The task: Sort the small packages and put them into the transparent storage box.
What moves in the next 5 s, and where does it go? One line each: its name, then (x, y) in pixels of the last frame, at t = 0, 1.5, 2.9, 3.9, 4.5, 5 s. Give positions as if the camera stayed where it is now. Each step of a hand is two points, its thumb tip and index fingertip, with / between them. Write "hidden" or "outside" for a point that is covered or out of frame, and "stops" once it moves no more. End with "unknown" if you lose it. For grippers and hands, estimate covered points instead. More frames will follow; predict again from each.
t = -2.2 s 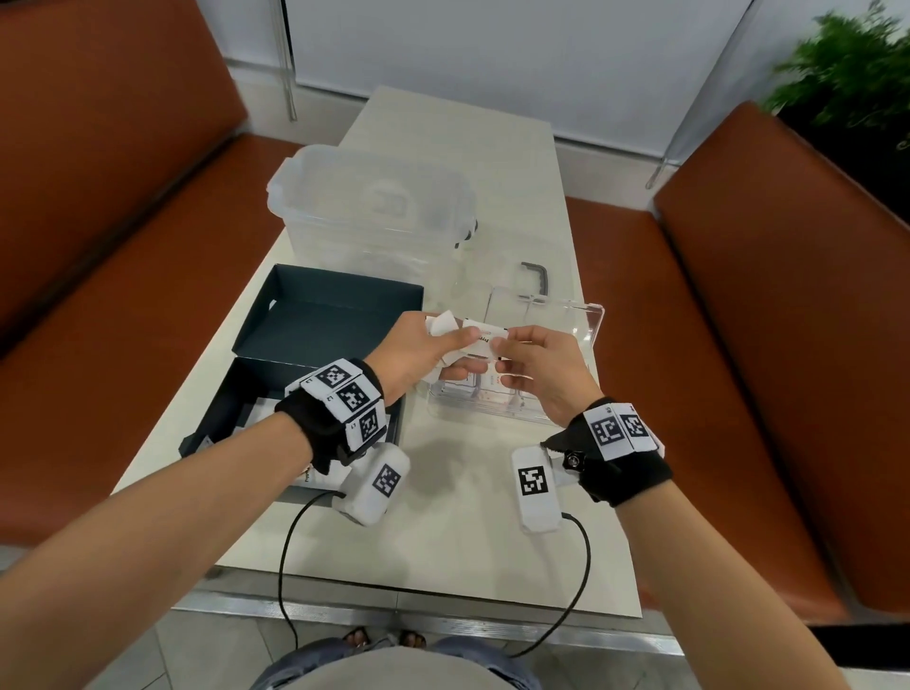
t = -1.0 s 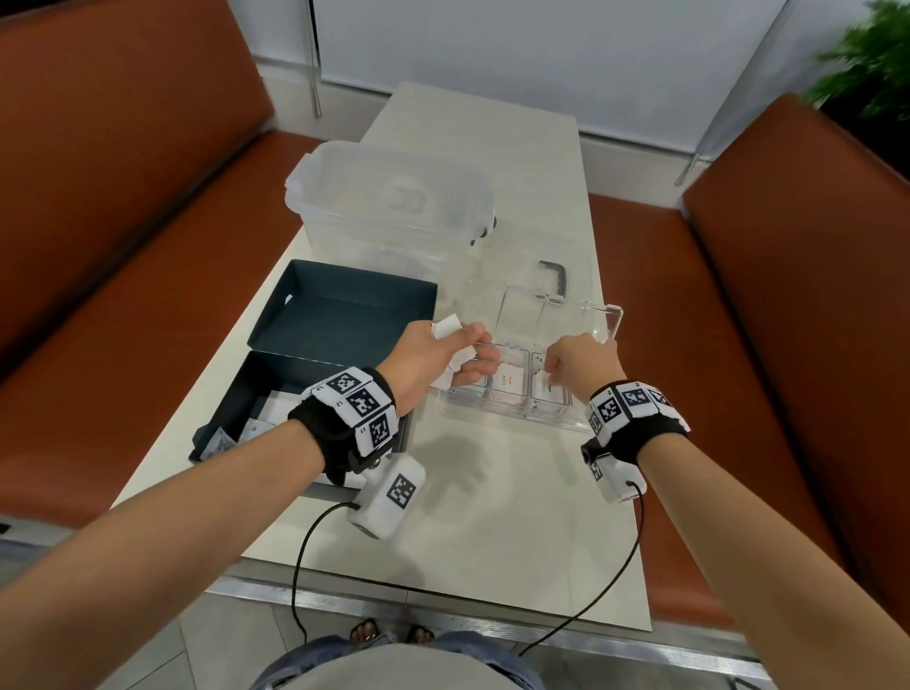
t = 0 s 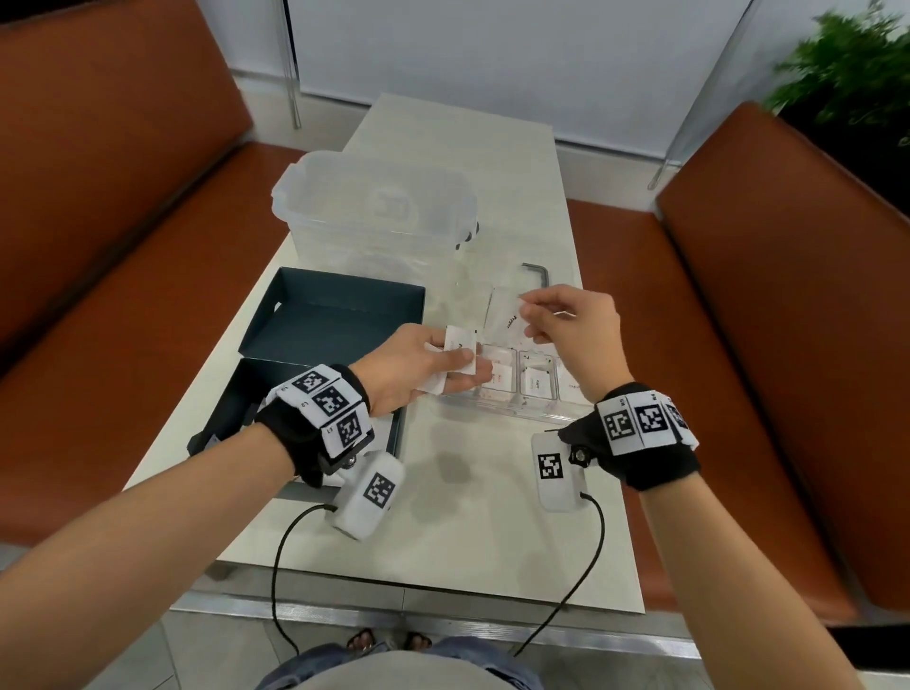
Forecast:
small bunch of white packets: (455, 353) (450, 367) (540, 337) (534, 377) hidden hidden
left hand: (472, 354)/(479, 355) (442, 280)/(491, 322) (507, 337)/(510, 345) (498, 349)/(497, 356) (346, 327)/(350, 331) (220, 416)/(243, 384)
right hand: (524, 307)/(522, 301) (452, 367)/(443, 329) (550, 320)/(546, 312) (541, 381)/(539, 376) (480, 339)/(471, 344) (344, 463)/(256, 427)

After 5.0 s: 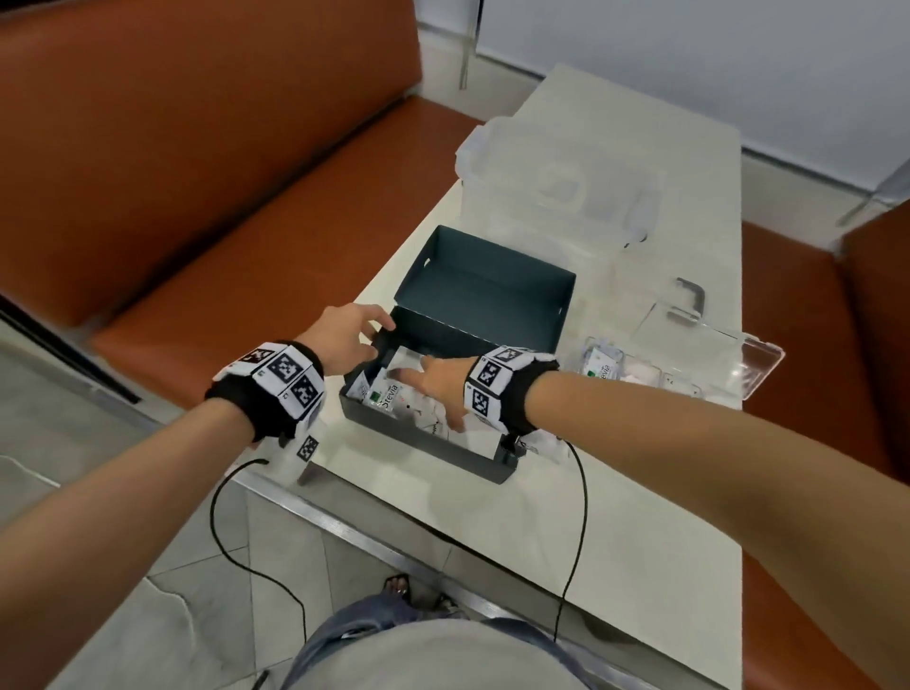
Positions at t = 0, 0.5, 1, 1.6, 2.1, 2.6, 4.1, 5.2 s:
handful of assorted white packets: (398, 397) (404, 404) (409, 410) (437, 331) (462, 317) (483, 301) (531, 323) (627, 336)
white and green Stevia packet: hidden hidden hidden hidden hidden (521, 314) (599, 368) (624, 379)
left hand: (370, 352)/(394, 329) (371, 351)/(391, 330) (371, 352)/(391, 331) (433, 258)/(448, 288) (482, 277)/(505, 293) (512, 311)/(510, 298) (551, 282)/(560, 311) (637, 341)/(634, 338)
right hand: (463, 430)/(391, 371) (394, 410)/(371, 388) (434, 424)/(416, 413) (434, 325)/(453, 325) (453, 332)/(460, 293) (533, 304)/(531, 291) (602, 370)/(599, 362) (725, 366)/(726, 356)

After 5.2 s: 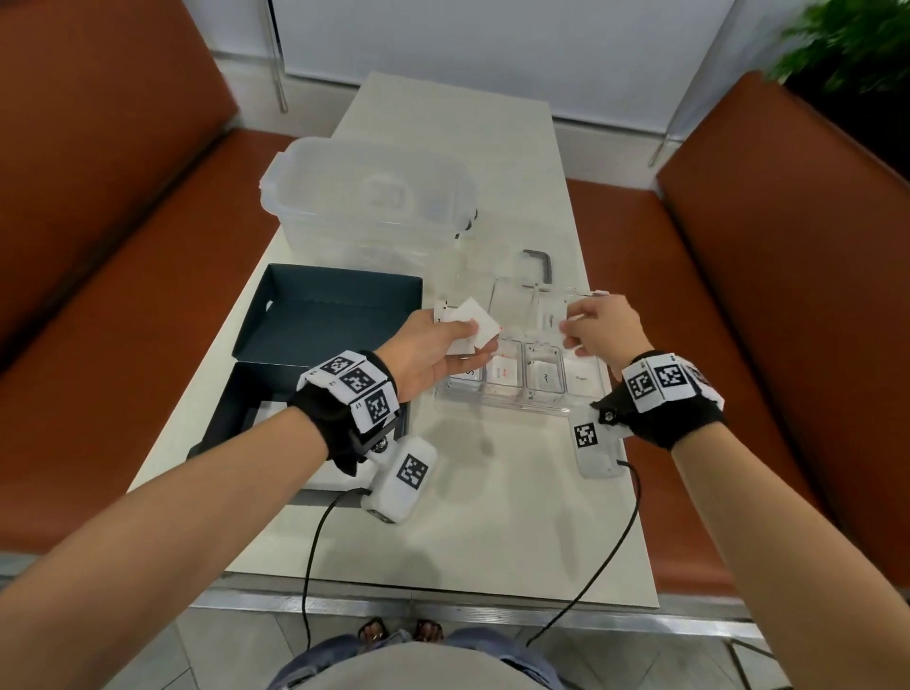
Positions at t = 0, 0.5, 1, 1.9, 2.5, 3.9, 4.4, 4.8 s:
handful of assorted white packets: (468, 324) (464, 332) (471, 335) (464, 321) (428, 331) (526, 326) (543, 370) hidden
left hand: (475, 328)/(476, 324) (474, 335)/(480, 331) (465, 291)/(488, 325) (493, 325)/(493, 326) (453, 328)/(462, 332) (528, 329)/(522, 332) (512, 352)/(519, 353) (508, 348)/(514, 349)
right hand: (564, 323)/(564, 314) (559, 377)/(562, 375) (557, 329)/(555, 332) (527, 300)/(523, 297) (512, 354)/(510, 353) (540, 314)/(542, 302) (560, 332)/(549, 338) (548, 345)/(544, 346)

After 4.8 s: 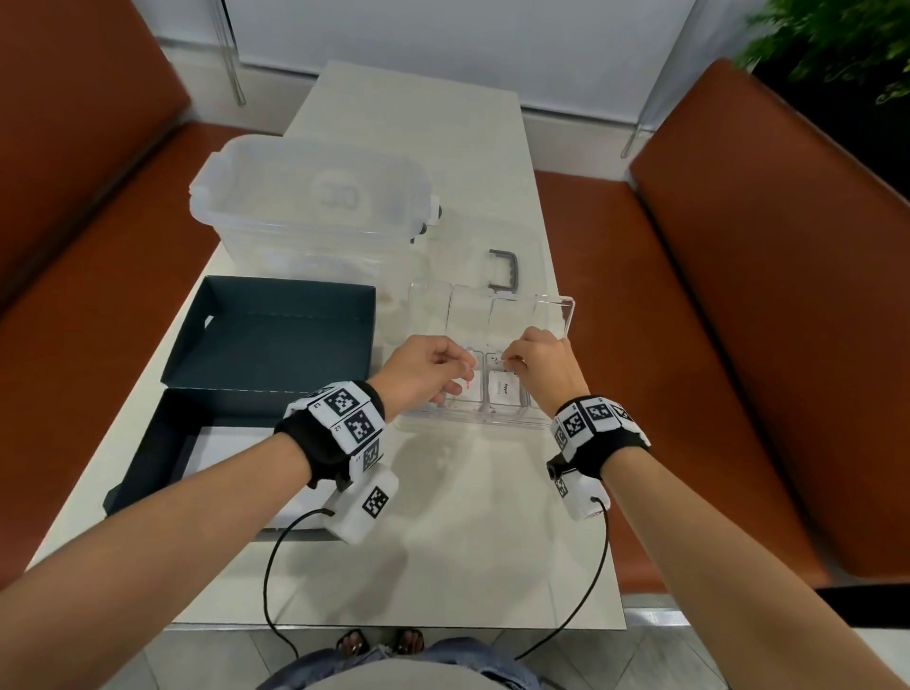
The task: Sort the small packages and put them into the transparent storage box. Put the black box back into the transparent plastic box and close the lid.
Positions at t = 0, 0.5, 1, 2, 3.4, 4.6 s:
white and green Stevia packet: hidden hidden hidden hidden (289, 334) (421, 382)
left hand: (464, 363)/(471, 364) (455, 360)/(463, 361) (332, 371)/(340, 372) (148, 464)/(146, 433) (294, 336)/(296, 337) (416, 394)/(421, 369)
right hand: (510, 356)/(506, 355) (519, 357)/(505, 359) (387, 360)/(372, 368) (261, 513)/(165, 510) (316, 320)/(313, 311) (432, 368)/(433, 362)

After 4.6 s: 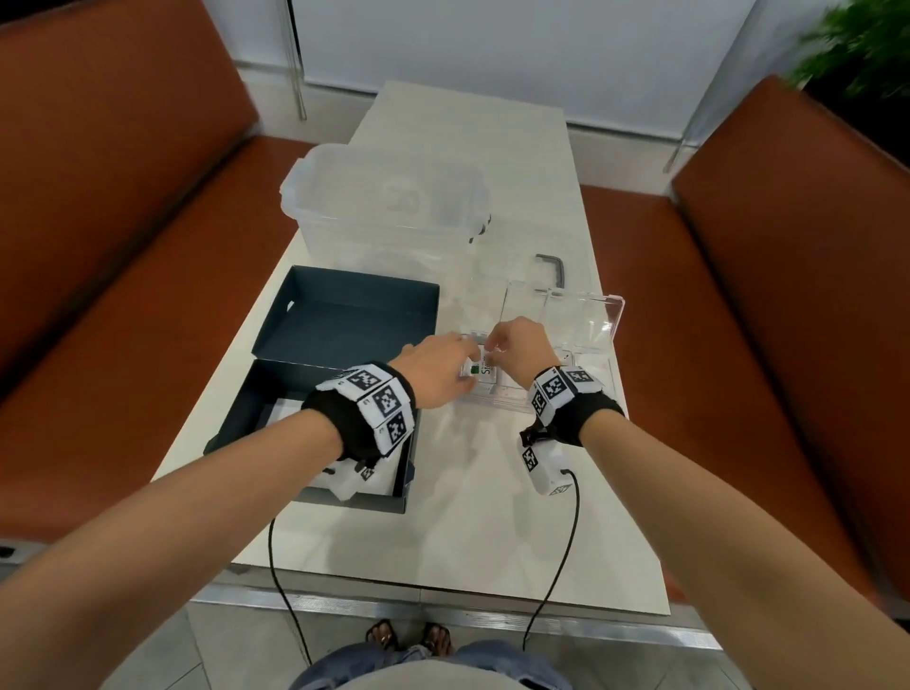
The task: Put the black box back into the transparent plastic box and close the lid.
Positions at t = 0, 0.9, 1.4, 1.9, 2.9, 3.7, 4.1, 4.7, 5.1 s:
black cardboard box with hinged lid: (331, 378) (331, 378) (333, 391) (321, 375) (341, 411) (334, 390) (340, 385) (356, 381) (356, 392)
small white paper packet: hidden hidden hidden hidden (382, 443) (382, 443) (382, 438) (408, 449) (397, 388)
left hand: (475, 377)/(479, 356) (350, 297)/(351, 276) (250, 364)/(251, 342) (229, 365)/(235, 336) (272, 393)/(271, 382) (265, 382)/(262, 362) (266, 385)/(266, 360) (281, 376)/(278, 350) (295, 337)/(286, 312)
right hand: (487, 357)/(487, 352) (481, 294)/(469, 289) (426, 359)/(441, 324) (423, 350)/(412, 336) (422, 383)/(434, 386) (417, 365)/(411, 341) (416, 444)/(374, 416) (419, 446)/(410, 432) (406, 382)/(402, 375)

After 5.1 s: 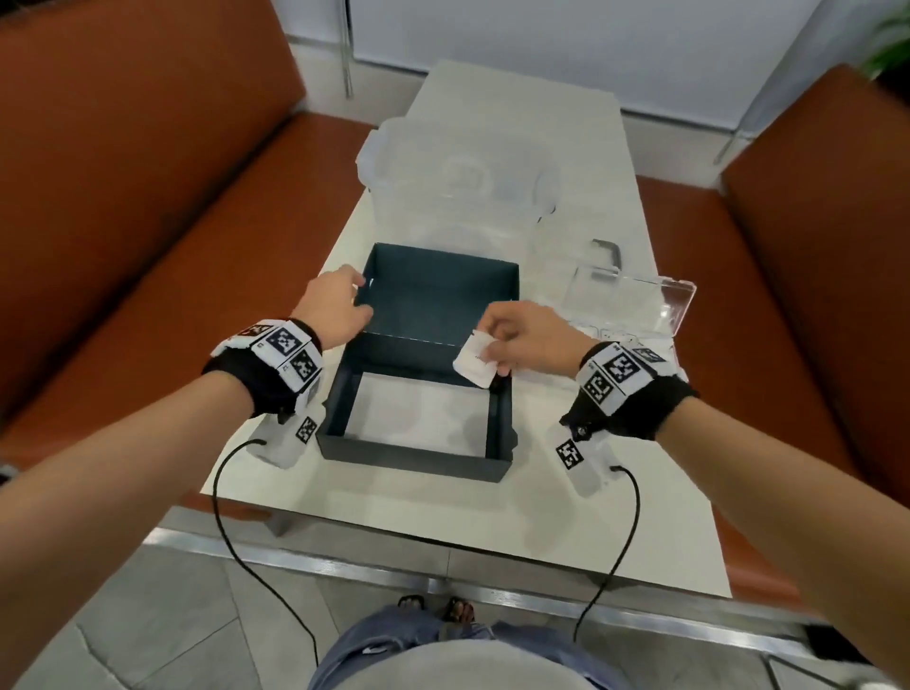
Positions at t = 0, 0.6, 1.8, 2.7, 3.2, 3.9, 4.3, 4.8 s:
black cardboard box with hinged lid: (429, 361) (443, 349) (443, 349) (414, 356) (394, 345) (402, 391) (430, 231) (530, 7)
small white paper packet: (476, 359) (650, 348) (660, 364) (660, 364) (660, 364) (660, 364) hidden hidden
left hand: (373, 304)/(362, 280) (651, 331)/(647, 330) (536, 274)/(544, 271) (348, 328)/(344, 332) (314, 328)/(330, 303) (363, 349)/(359, 362) (348, 187)/(357, 198) (397, 122)/(377, 123)
right hand: (486, 353)/(483, 345) (677, 339)/(673, 329) (680, 336)/(662, 341) (501, 336)/(508, 320) (503, 321)/(497, 311) (470, 377)/(499, 338) (519, 199)/(534, 159) (567, 5)/(616, 4)

